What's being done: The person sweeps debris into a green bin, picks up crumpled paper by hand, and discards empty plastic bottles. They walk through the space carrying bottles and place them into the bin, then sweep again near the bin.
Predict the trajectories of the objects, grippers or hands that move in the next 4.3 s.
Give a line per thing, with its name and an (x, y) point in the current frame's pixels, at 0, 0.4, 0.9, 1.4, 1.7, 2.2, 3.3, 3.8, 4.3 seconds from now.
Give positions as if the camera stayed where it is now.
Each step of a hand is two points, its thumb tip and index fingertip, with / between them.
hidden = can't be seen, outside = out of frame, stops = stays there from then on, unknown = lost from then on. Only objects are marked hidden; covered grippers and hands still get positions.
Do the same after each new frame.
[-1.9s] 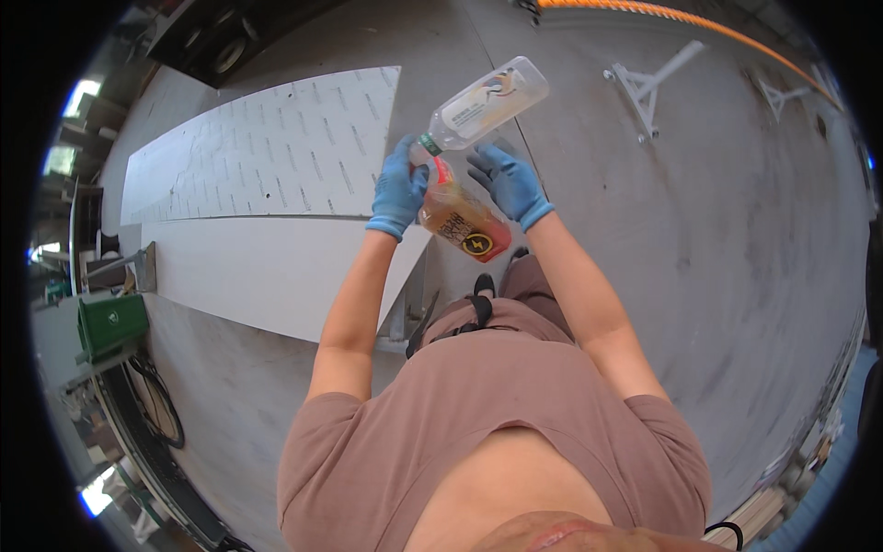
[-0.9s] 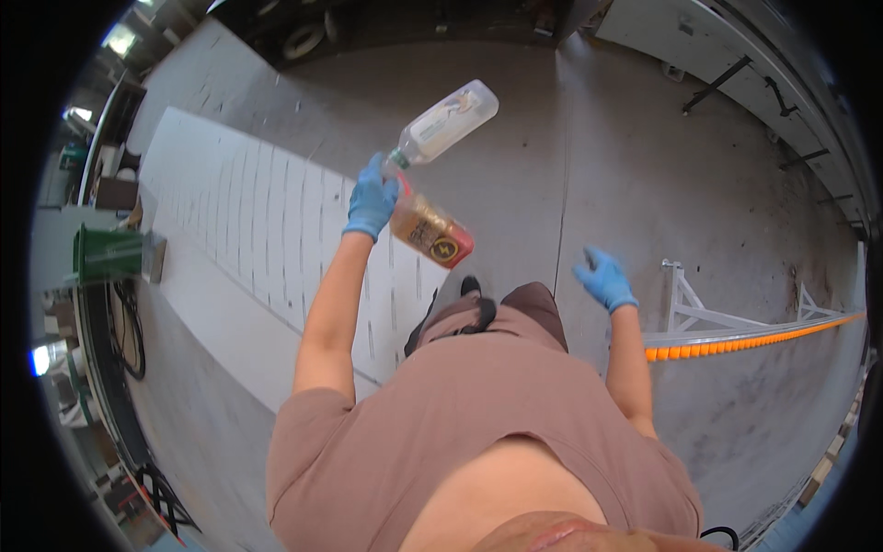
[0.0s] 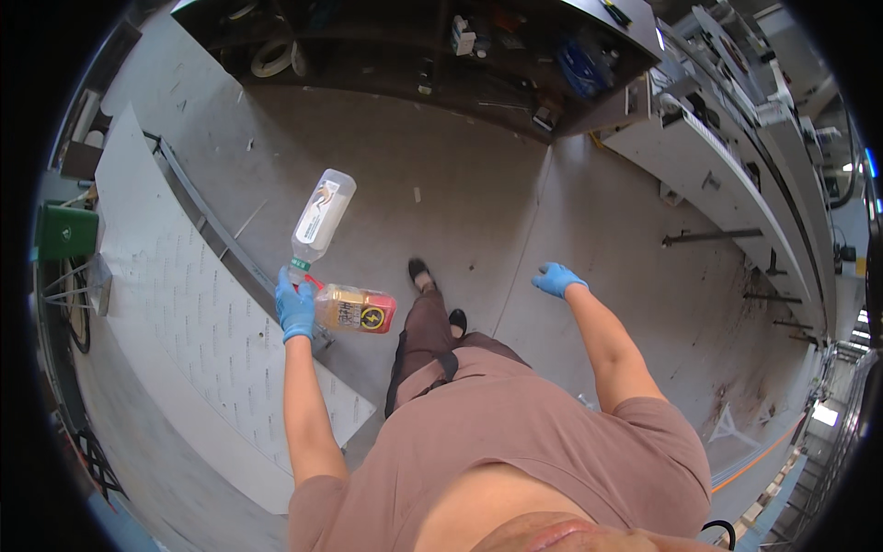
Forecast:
tall clear bottle with white label: (323, 214) (322, 163) (341, 152) (378, 118) (382, 113) (374, 129) (366, 137) (361, 143) (358, 140)
large yellow and red drink bottle: (356, 309) (368, 231) (403, 189) (426, 144) (424, 140) (405, 160) (399, 170) stops
small clear water bottle with blue label: hidden (474, 40) (460, 23) (482, 10) (485, 49) (519, 99) (525, 83) (535, 93) (483, 74)
small amber bottle with white cap: hidden hidden hidden hidden hidden (542, 66) hidden (557, 67) (493, 61)
left hand: (303, 287)/(286, 269) (316, 220)/(306, 214) (351, 189)/(335, 191) (383, 144)/(373, 145) (385, 138)/(376, 138) (375, 153)/(365, 151) (368, 161)/(357, 158) (365, 167)/(355, 164) (361, 166)/(349, 164)
right hand: (537, 284)/(543, 271) (512, 181)/(517, 176) (468, 56)/(480, 56) (505, 29)/(509, 28) (520, 61)/(524, 59) (537, 86)/(543, 87) (526, 67)/(530, 63) (529, 67)/(533, 64) (498, 56)/(505, 53)

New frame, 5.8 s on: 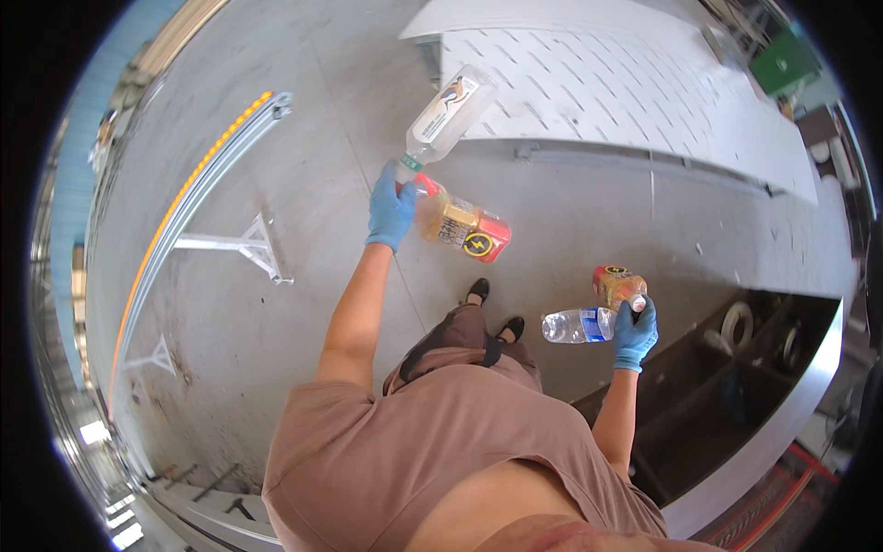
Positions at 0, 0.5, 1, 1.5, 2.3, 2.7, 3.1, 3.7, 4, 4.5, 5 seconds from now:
tall clear bottle with white label: (448, 115) (434, 82) (446, 73) (401, 253) (339, 362) (312, 377) (239, 331) (202, 351) (177, 329) (141, 310) (122, 303)
large yellow and red drink bottle: (465, 228) (496, 202) (500, 204) (523, 303) (443, 366) (413, 368) (326, 333) (256, 330) (216, 313) (169, 299) (141, 293)
small clear water bottle with blue label: (579, 326) (606, 263) (600, 252) (629, 266) (616, 270) (505, 211) (460, 178) (257, 166) (221, 161) (200, 160) (144, 182)
small amber bottle with white cap: (620, 287) (631, 217) (622, 206) (622, 224) (617, 229) (475, 163) (438, 131) (227, 148) (199, 141) (182, 147) (132, 171)
left hand: (414, 180)/(403, 161) (422, 173)/(405, 156) (428, 175)/(404, 155) (446, 318)/(415, 317) (397, 402)/(378, 405) (374, 411)/(355, 415) (288, 370)/(274, 375) (237, 371)/(230, 377) (201, 347)/(198, 352) (157, 328)/(155, 336) (133, 316)/(132, 322)
right hand: (627, 302)/(642, 294) (639, 228)/(649, 216) (636, 214)/(642, 202) (640, 204)/(639, 185) (620, 217)/(621, 201) (492, 156)/(498, 147) (449, 122)/(453, 110) (235, 137)/(237, 128) (208, 128)/(211, 120) (188, 140)/(189, 134) (134, 162)/(137, 155)

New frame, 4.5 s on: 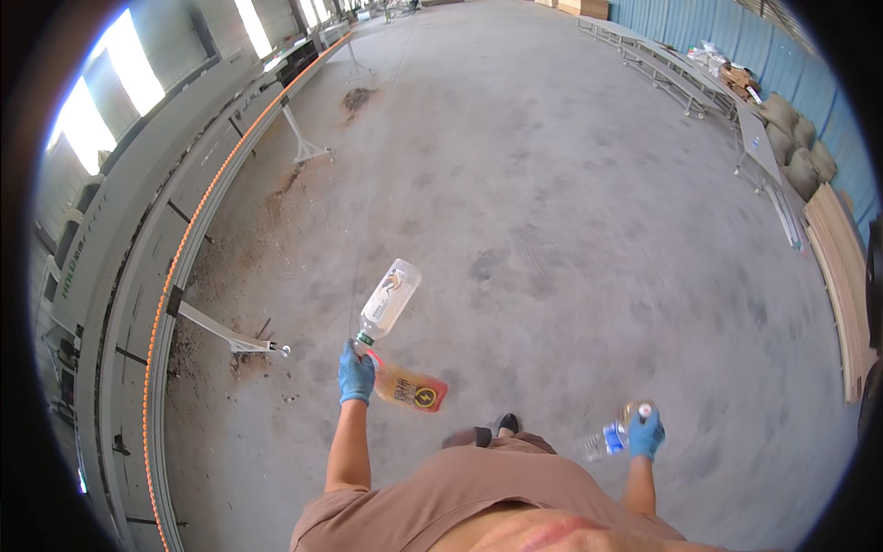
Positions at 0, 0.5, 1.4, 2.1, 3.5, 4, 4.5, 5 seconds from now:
tall clear bottle with white label: (389, 298) (403, 200) (422, 88) (450, 57) (479, 34) (487, 31) (491, 28) (504, 21)
large yellow and red drink bottle: (410, 389) (418, 269) (437, 121) (453, 78) (481, 45) (487, 41) (493, 36) (504, 28)
small clear water bottle with blue label: (607, 442) (593, 274) (546, 129) (544, 109) (530, 55) (539, 60) (537, 43) (542, 43)
small amber bottle with white cap: (635, 413) (617, 248) (556, 113) (552, 100) (535, 49) (547, 57) (542, 39) (549, 41)
left hand: (363, 358)/(350, 342) (382, 240)/(374, 231) (410, 110)/(403, 105) (435, 68)/(430, 64) (470, 39)/(466, 37) (478, 34)/(476, 33) (484, 30)/(482, 29) (496, 23)/(494, 22)
right hand: (640, 414)/(647, 410) (628, 250)/(637, 255) (563, 113)/(570, 117) (556, 96)/(562, 98) (539, 47)/(542, 49) (549, 55)/(553, 56) (545, 39)/(547, 39) (550, 40)/(553, 40)

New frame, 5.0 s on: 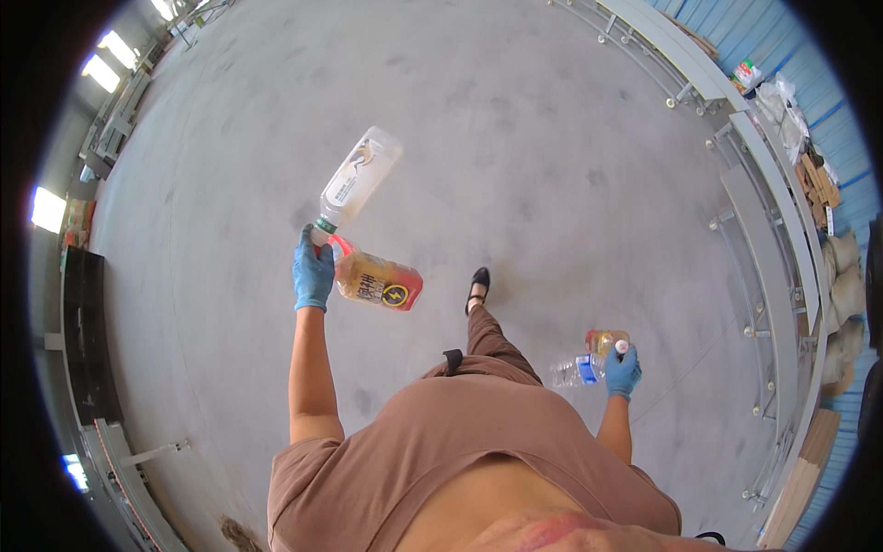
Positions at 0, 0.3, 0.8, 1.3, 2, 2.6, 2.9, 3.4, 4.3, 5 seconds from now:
tall clear bottle with white label: (359, 175) (348, 114) (342, 63) (363, 7) outside outside outside outside outside outside
large yellow and red drink bottle: (378, 280) (368, 197) (353, 115) (371, 39) outside outside outside outside outside outside
small clear water bottle with blue label: (578, 371) (574, 261) (530, 120) (513, 69) (486, 4) outside outside outside outside outside
small amber bottle with white cap: (606, 342) (593, 228) (549, 96) (524, 55) outside outside outside outside outside outside
left hand: (323, 247)/(311, 228) (319, 171)/(310, 157) (319, 95)/(309, 89) (342, 26)/(334, 23) outside outside outside outside outside outside
right hand: (615, 346)/(624, 345) (602, 227)/(611, 229) (558, 96)/(567, 99) (529, 51)/(537, 52) outside outside outside outside outside outside

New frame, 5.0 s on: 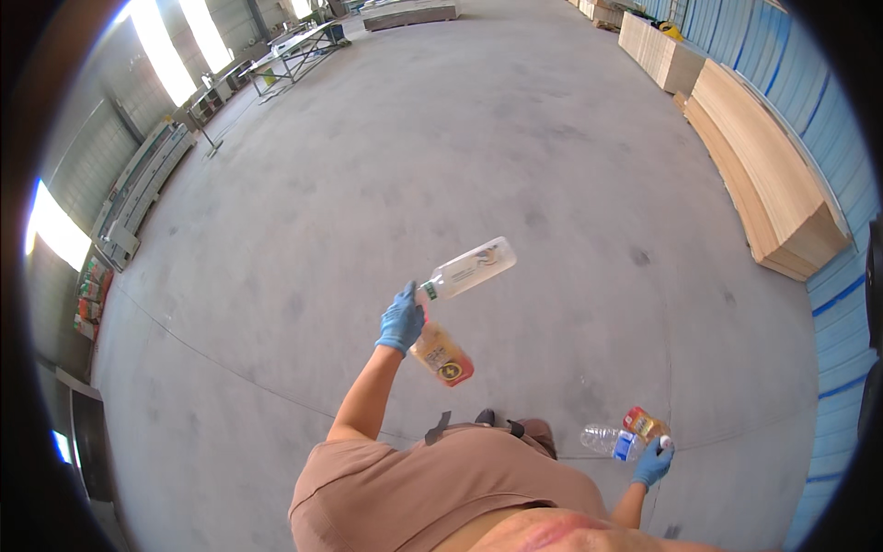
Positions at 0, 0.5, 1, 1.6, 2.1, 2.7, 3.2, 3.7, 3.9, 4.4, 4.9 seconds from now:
tall clear bottle with white label: (472, 268) (506, 165) (532, 115) (544, 74) (550, 61) (548, 37) (552, 31) (557, 19) (554, 18) (568, 13) (566, 10)
large yellow and red drink bottle: (441, 355) (498, 235) (531, 157) (550, 104) (556, 81) (555, 53) (557, 44) (563, 31) (561, 29) (569, 21) (570, 17)
small clear water bottle with blue label: (613, 443) (653, 361) (660, 216) (660, 178) (644, 113) (633, 88) (624, 68) (623, 60) (619, 45) (612, 27) (614, 24)
small amber bottle with white cap: (646, 426) (670, 342) (676, 203) (667, 168) (654, 108) (639, 84) (632, 64) (629, 58) (624, 42) (619, 25) (617, 22)
left hand: (417, 306)/(411, 283) (469, 194)/(460, 179) (511, 132)/(503, 124) (531, 86)/(523, 79) (538, 67)/(532, 63) (540, 42)/(535, 38) (544, 33)/(539, 31) (551, 22)/(548, 19) (550, 21)/(547, 19) (561, 14)/(559, 12) (563, 11)/(560, 9)
right hand: (658, 439)/(664, 443) (678, 338)/(685, 342) (688, 206)/(694, 214) (674, 164)/(680, 169) (662, 108)/(667, 113) (644, 82)/(648, 84) (637, 63)/(641, 66) (633, 56)/(636, 58) (627, 41)/(630, 43) (621, 25)/(624, 26) (620, 22)/(622, 22)

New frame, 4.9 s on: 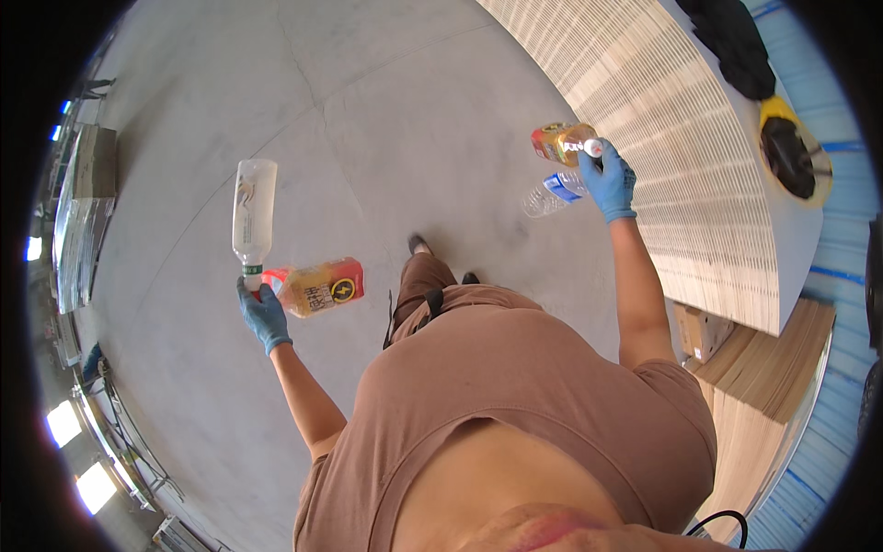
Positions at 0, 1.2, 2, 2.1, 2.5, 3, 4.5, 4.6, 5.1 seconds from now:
tall clear bottle with white label: (254, 213) outside outside outside outside outside outside outside outside
large yellow and red drink bottle: (320, 287) outside outside outside outside outside outside outside outside
small clear water bottle with blue label: (555, 193) outside outside outside outside outside hidden hidden hidden
small amber bottle with white cap: (564, 144) outside outside outside outside outside hidden hidden hidden
left hand: (263, 283)/(244, 274) outside outside outside outside outside outside outside unknown
right hand: (589, 154)/(598, 148) outside outside outside outside outside unknown

